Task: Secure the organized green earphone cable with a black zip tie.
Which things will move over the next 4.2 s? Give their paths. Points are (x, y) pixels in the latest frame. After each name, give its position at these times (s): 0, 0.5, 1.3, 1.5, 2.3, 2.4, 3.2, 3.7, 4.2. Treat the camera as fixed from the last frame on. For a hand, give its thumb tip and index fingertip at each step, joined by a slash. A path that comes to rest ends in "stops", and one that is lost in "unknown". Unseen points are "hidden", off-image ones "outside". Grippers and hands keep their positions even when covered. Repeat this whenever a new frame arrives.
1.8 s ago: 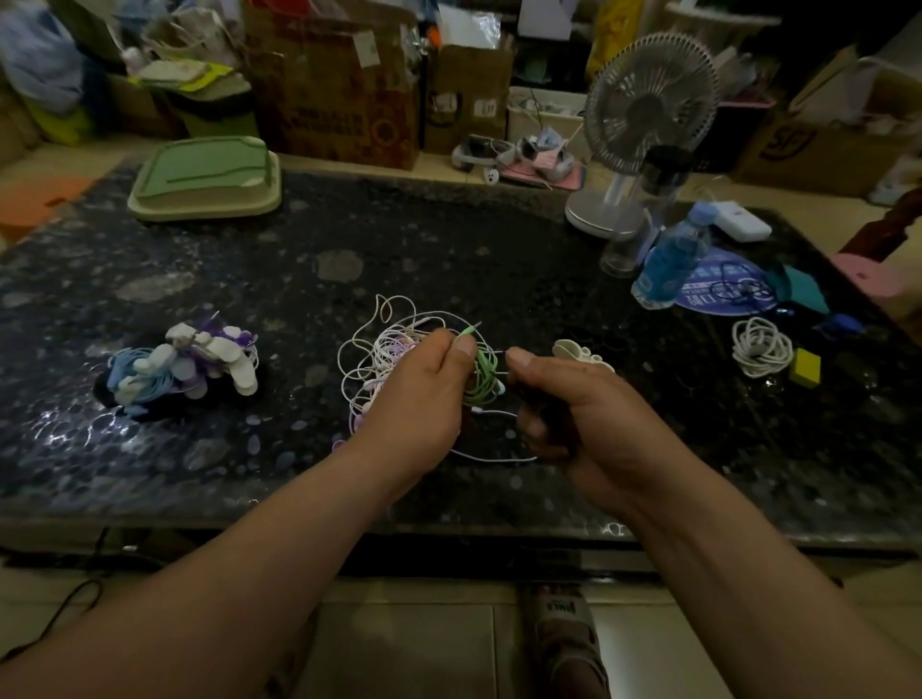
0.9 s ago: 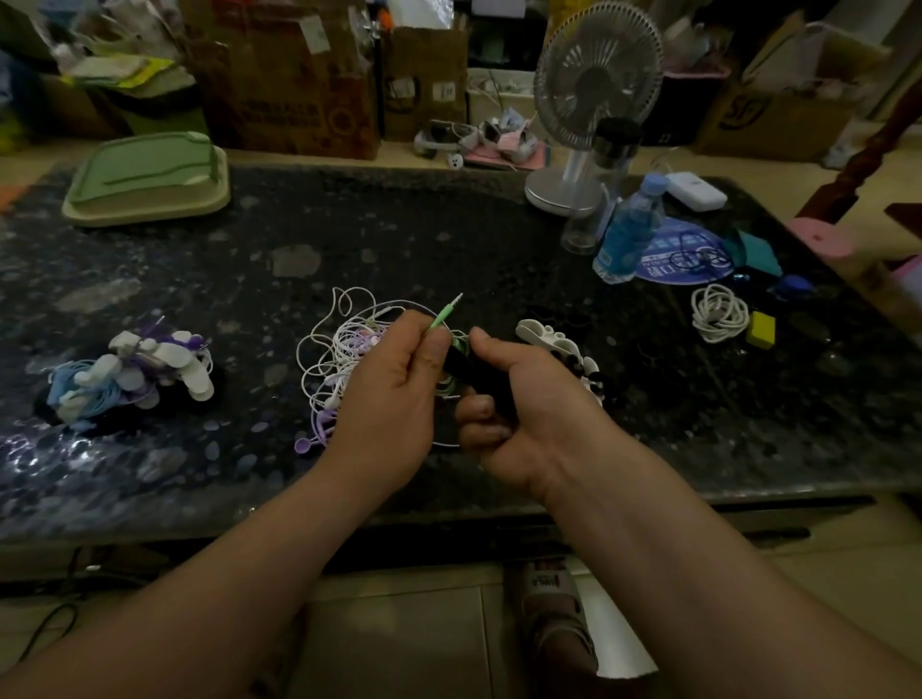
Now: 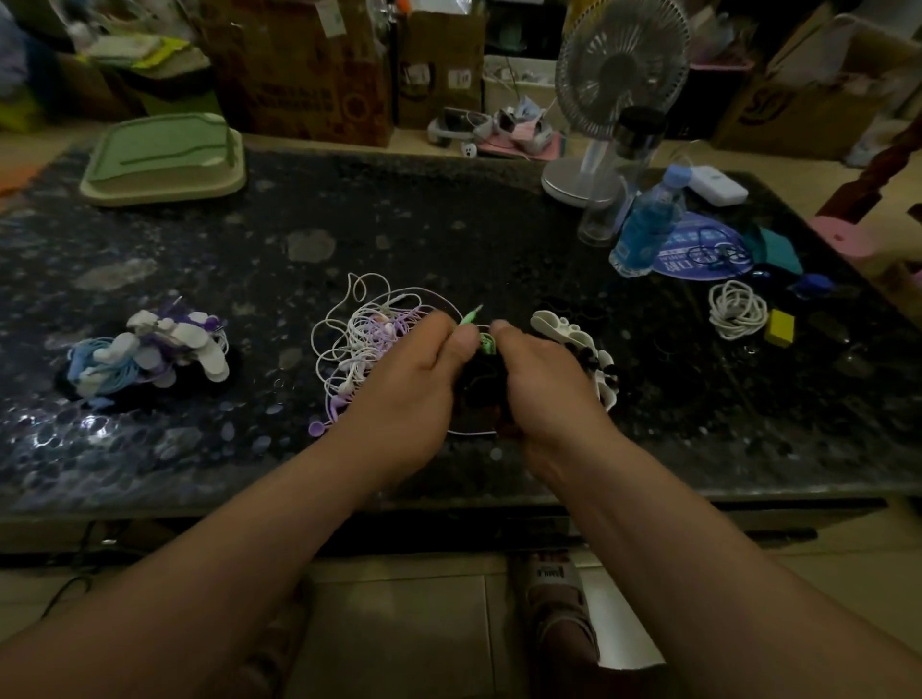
green earphone cable: (484, 343) (474, 357) (422, 406) (433, 384) (428, 379) (417, 395) (441, 387) (443, 360) (432, 354)
black cable tie: (483, 382) (477, 385) (474, 364) (455, 372) (443, 386) (438, 392) (460, 376) (454, 368) (449, 359)
left hand: (473, 326)/(471, 365) (456, 340)/(492, 367) (444, 341)/(476, 368) (444, 328)/(475, 363) (452, 338)/(477, 364) (456, 343)/(475, 373) (440, 354)/(473, 364) (458, 366)/(472, 376) (460, 377)/(449, 376)
right hand: (494, 325)/(464, 347) (470, 312)/(451, 321) (430, 368)/(456, 381) (449, 351)/(473, 371) (448, 371)/(476, 384) (445, 380)/(474, 390) (466, 357)/(493, 368) (463, 346)/(482, 357) (443, 355)/(449, 362)

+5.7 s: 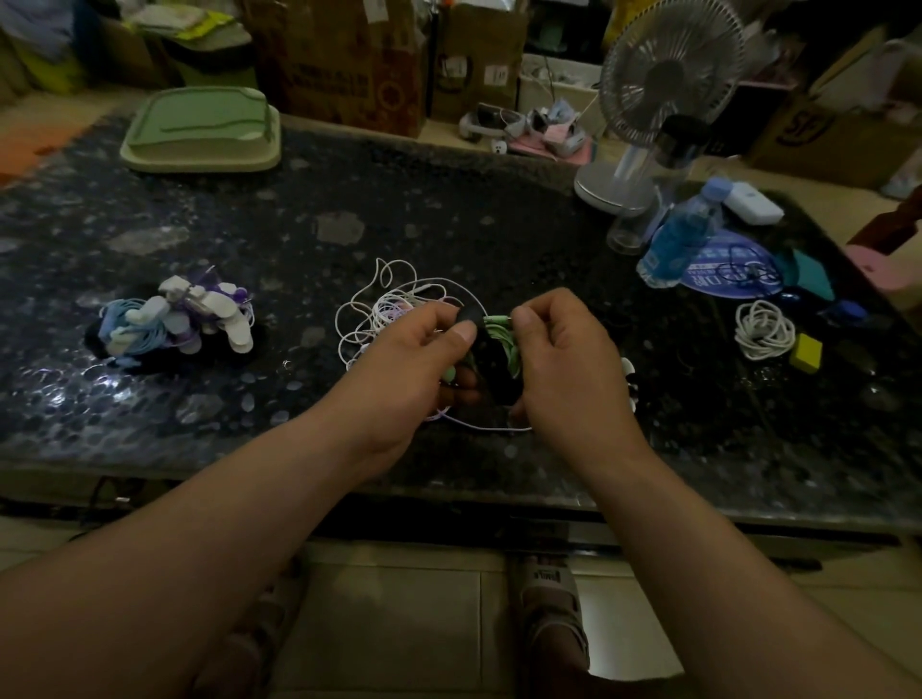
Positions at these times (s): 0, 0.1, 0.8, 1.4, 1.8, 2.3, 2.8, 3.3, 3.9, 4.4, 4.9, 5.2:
green earphone cable: (500, 343) (500, 346) (473, 359) (456, 386) (477, 368) (475, 381) (464, 365) (395, 380) (261, 359) (234, 356) (238, 351) (239, 359)
black cable tie: (487, 357) (485, 359) (455, 365) (453, 387) (461, 393) (502, 374) (487, 366) (404, 362) (274, 341) (256, 334) (259, 327) (265, 332)
left hand: (471, 328)/(488, 337) (467, 327)/(483, 335) (452, 318)/(475, 313) (460, 322)/(469, 354) (475, 364)/(496, 348) (487, 393)/(505, 377) (478, 393)/(508, 333) (378, 350)/(410, 343) (220, 311)/(248, 317) (194, 308)/(219, 312) (187, 306)/(213, 321) (197, 313)/(218, 331)
right hand: (526, 307)/(515, 328) (533, 309)/(521, 329) (521, 311)/(525, 331) (471, 353)/(457, 360) (491, 341)/(476, 335) (485, 344)/(483, 342) (479, 339)/(486, 329) (411, 329)/(395, 339) (247, 331)/(239, 305) (225, 385)/(216, 374) (273, 341)/(241, 318) (262, 323)/(235, 300)

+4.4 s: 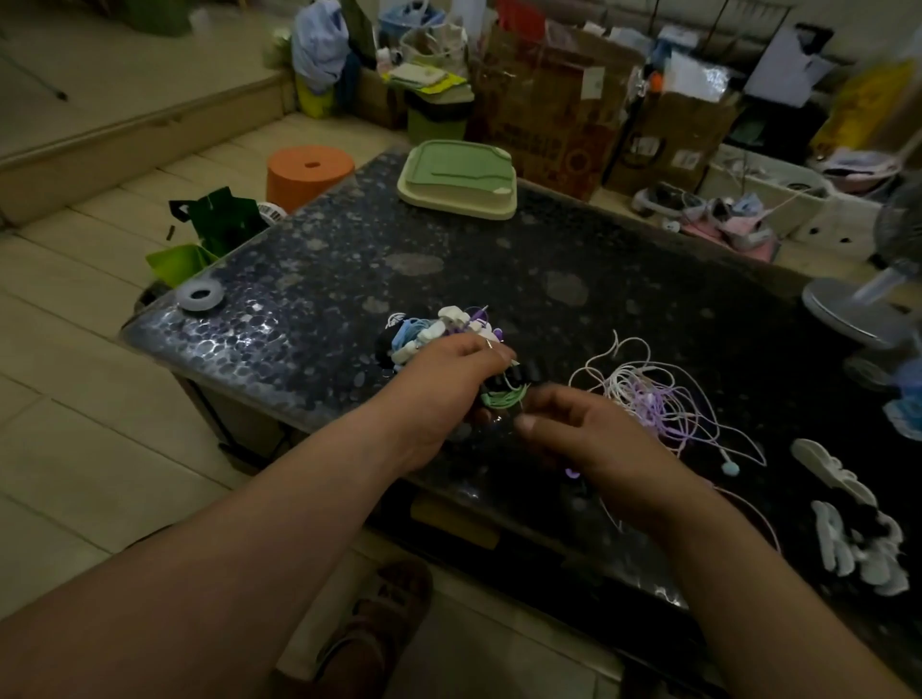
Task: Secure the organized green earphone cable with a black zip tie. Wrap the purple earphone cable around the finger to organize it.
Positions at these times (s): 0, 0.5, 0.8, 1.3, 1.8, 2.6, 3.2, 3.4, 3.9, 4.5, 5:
green earphone cable: (503, 395) (500, 389) (501, 397) (499, 402) (483, 368) (449, 314) stops
black cable tie: (516, 378) (515, 371) (524, 379) (514, 390) (484, 358) (453, 304) stops
purple earphone cable: (634, 425) (634, 425) (634, 425) (634, 425) (634, 425) (634, 425) (634, 425) (634, 425) (707, 473) (785, 465) (863, 398)
left hand: (505, 350)/(520, 358) (497, 346)/(503, 362) (505, 355)/(507, 372) (508, 358)/(511, 362) (462, 324)/(481, 334) (488, 367)/(503, 369) (623, 417)/(619, 406) (620, 421)/(614, 403) (689, 449)/(663, 474) (730, 422)/(742, 381) (791, 346)/(829, 384)
right hand: (522, 428)/(509, 413) (556, 396)/(539, 369) (559, 380)/(543, 353) (524, 391)/(514, 365) (498, 357)/(495, 338) (561, 358)/(561, 346) (718, 449)/(704, 444) (702, 465)/(685, 455) (722, 533)/(729, 541) (856, 422)/(834, 420) (887, 457)/(855, 446)

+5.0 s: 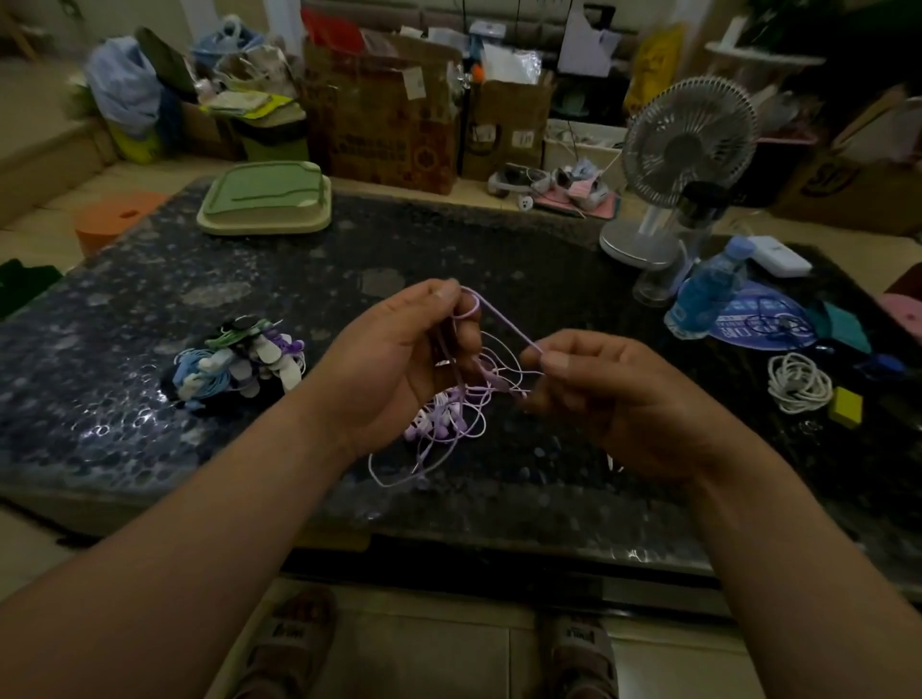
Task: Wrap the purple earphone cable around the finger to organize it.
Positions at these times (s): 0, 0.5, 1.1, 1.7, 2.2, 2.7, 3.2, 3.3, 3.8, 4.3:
purple earphone cable: (473, 324) (441, 359) (444, 375) (467, 388) (438, 390) (458, 382) (482, 410) (484, 405) (464, 415) (440, 342)
left hand: (456, 292)/(477, 317) (414, 266)/(445, 265) (409, 300)/(443, 322) (486, 332)/(510, 386) (451, 336)/(451, 347) (443, 328)/(453, 338) (440, 348)/(452, 387) (442, 365)/(458, 382) (453, 335)/(449, 382) (377, 273)/(414, 299)
right hand: (536, 366)/(520, 364) (449, 451)/(434, 436) (522, 409)/(538, 466) (482, 392)/(452, 401) (521, 371)/(504, 351) (498, 364)/(540, 347) (591, 318)/(590, 361) (601, 322)/(598, 377) (487, 418)/(487, 371) (488, 414)/(470, 451)

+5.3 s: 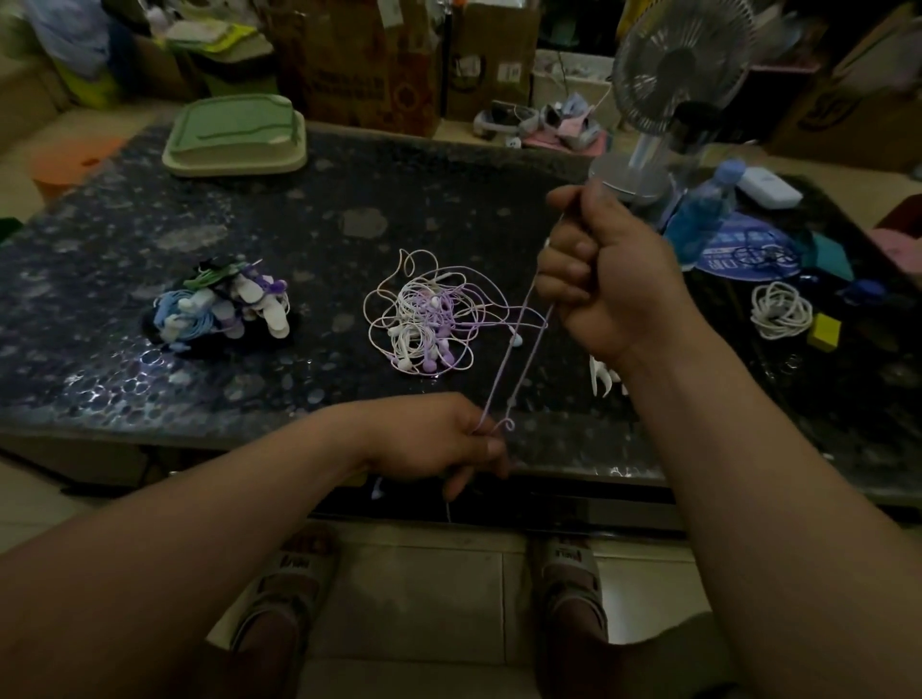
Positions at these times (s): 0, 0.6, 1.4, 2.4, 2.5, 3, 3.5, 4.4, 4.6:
purple earphone cable: (511, 360) (476, 347) (485, 313) (494, 334) (482, 318) (452, 301) (478, 356) (462, 328) (481, 372)
left hand: (499, 444)/(500, 472) (463, 388)/(481, 364) (426, 319)/(433, 350) (492, 341)/(529, 302) (486, 320)/(518, 276) (449, 308)/(465, 262) (469, 378)/(507, 351) (461, 340)/(494, 311) (473, 393)/(507, 380)
right hand: (588, 185)/(551, 204) (533, 244)/(520, 298) (529, 287)/(532, 328) (507, 273)/(499, 317) (505, 283)/(487, 317) (468, 329)/(464, 350) (496, 319)/(486, 312) (469, 359)/(478, 377) (487, 322)/(493, 320)

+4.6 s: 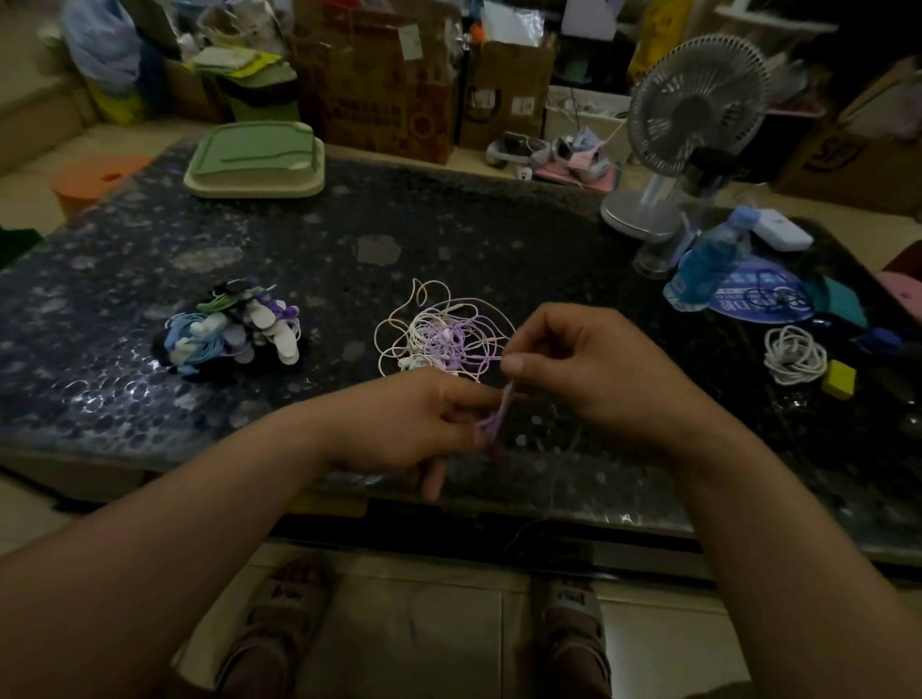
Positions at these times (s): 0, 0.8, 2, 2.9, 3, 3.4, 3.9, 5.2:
purple earphone cable: (496, 415) (459, 324) (475, 324) (483, 326) (480, 328) (480, 328) (510, 394) (513, 380)
left hand: (486, 436)/(522, 424) (457, 332)/(469, 282) (472, 333)/(484, 283) (475, 337)/(495, 295) (471, 337)/(491, 299) (472, 332)/(490, 294) (494, 408)/(516, 406) (502, 388)/(546, 365)
right hand: (504, 365)/(509, 362) (466, 383)/(471, 417) (475, 377)/(471, 408) (489, 369)/(472, 397) (490, 370)/(469, 394) (470, 391)/(473, 428) (506, 379)/(522, 380) (506, 380)/(493, 392)

